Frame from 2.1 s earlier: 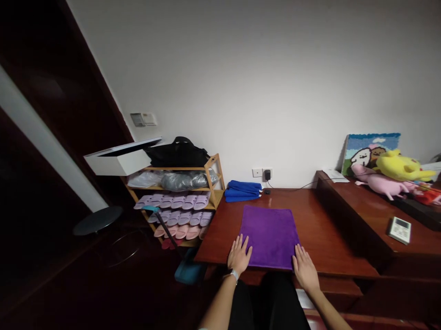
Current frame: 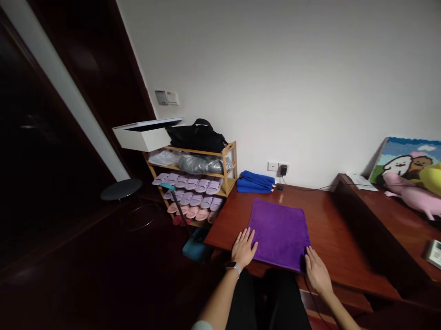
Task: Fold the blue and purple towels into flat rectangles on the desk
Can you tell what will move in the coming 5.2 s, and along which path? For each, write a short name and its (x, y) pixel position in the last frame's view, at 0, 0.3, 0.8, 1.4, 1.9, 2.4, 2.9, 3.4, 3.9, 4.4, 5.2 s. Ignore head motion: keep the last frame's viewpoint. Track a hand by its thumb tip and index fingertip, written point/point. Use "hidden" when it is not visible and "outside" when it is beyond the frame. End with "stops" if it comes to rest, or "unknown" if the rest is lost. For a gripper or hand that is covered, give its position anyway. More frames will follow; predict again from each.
left hand: (257, 242)/(255, 230) (254, 241)/(254, 229) (251, 239)/(253, 228) (283, 210)/(282, 204) (262, 205)/(261, 199) (290, 214)/(290, 207) (263, 212)/(260, 205) (263, 212)/(260, 204) (292, 224)/(291, 217) (257, 227)/(253, 218) (282, 230)/(278, 219)
right hand: (306, 257)/(307, 247) (300, 225)/(301, 219) (296, 212)/(299, 207) (296, 214)/(300, 209) (296, 214)/(300, 208) (297, 214)/(300, 208) (297, 214)/(300, 209) (297, 227)/(302, 220) (299, 226)/(302, 219) (298, 226)/(302, 219) (298, 243)/(302, 233)

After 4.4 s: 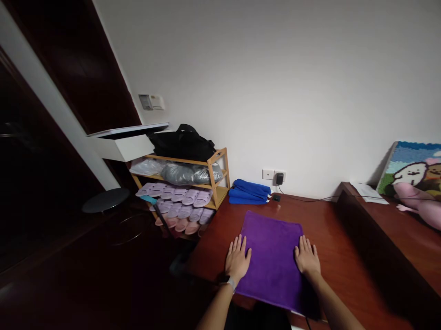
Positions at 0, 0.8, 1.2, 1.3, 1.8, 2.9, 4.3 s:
left hand: (248, 250)/(244, 237) (276, 257)/(273, 241) (265, 265)/(262, 250) (253, 262)/(248, 248) (248, 262)/(244, 247) (258, 267)/(256, 252) (245, 260)/(245, 246)
right hand: (296, 247)/(301, 237) (297, 271)/(301, 257) (297, 269)/(301, 256) (296, 269)/(301, 256) (298, 286)/(302, 269) (300, 289)/(302, 271) (293, 233)/(297, 225)

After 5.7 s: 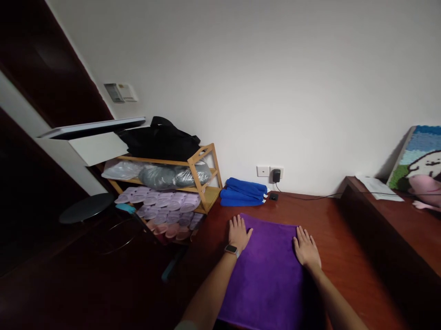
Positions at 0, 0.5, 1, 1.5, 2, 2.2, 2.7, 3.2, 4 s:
left hand: (253, 228)/(245, 218) (257, 229)/(254, 219) unknown

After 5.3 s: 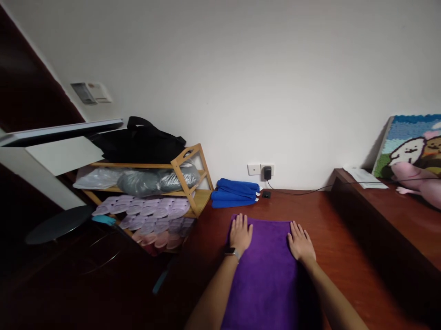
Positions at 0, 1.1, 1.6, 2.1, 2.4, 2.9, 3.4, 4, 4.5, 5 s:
left hand: (253, 226)/(248, 216) (245, 235)/(240, 223) (246, 232)/(241, 222) (271, 255)/(267, 240) (237, 254)/(232, 239) (237, 255)/(232, 240) (289, 282)/(285, 261) (229, 282)/(224, 262) (237, 280)/(233, 261) (259, 295)/(254, 270)
right hand: (289, 234)/(292, 223) (289, 240)/(293, 229) (289, 248)/(293, 235) (290, 249)/(293, 236) (290, 249)/(293, 236) (293, 272)/(297, 255) (294, 274)/(296, 255) (294, 281)/(297, 262) (296, 301)/(299, 277) (295, 300)/(297, 277)

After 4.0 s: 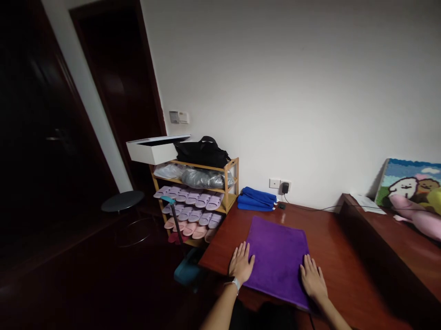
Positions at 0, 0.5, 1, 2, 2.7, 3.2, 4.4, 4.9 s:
purple towel: (277, 258) (277, 258) (277, 258) (282, 250) (319, 242) (319, 230) stops
blue towel: (257, 197) (257, 197) (257, 197) (257, 197) (257, 197) (257, 197) hidden (253, 240)
left hand: (253, 257)/(249, 244) (260, 256)/(256, 244) (276, 268)/(271, 254) (229, 238)/(228, 230) (229, 238)/(229, 230) (230, 239)/(229, 230) (227, 235)/(226, 230) (229, 258)/(231, 254)
right hand: (302, 269)/(305, 258) (302, 282)/(306, 269) (302, 282)/(304, 268) (277, 250)/(276, 238) (306, 238)/(311, 231) (307, 224)/(313, 220) unknown

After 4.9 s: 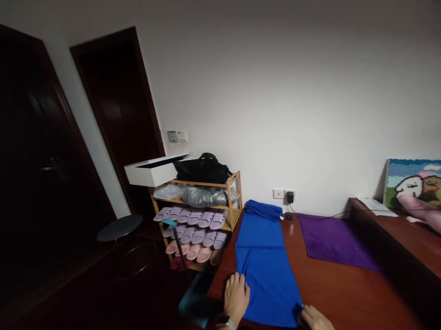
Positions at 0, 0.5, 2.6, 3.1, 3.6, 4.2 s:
blue towel: (265, 258) (283, 275) outside outside outside (294, 254)
left hand: (242, 283)/(244, 277) (272, 303)/(271, 309) unknown

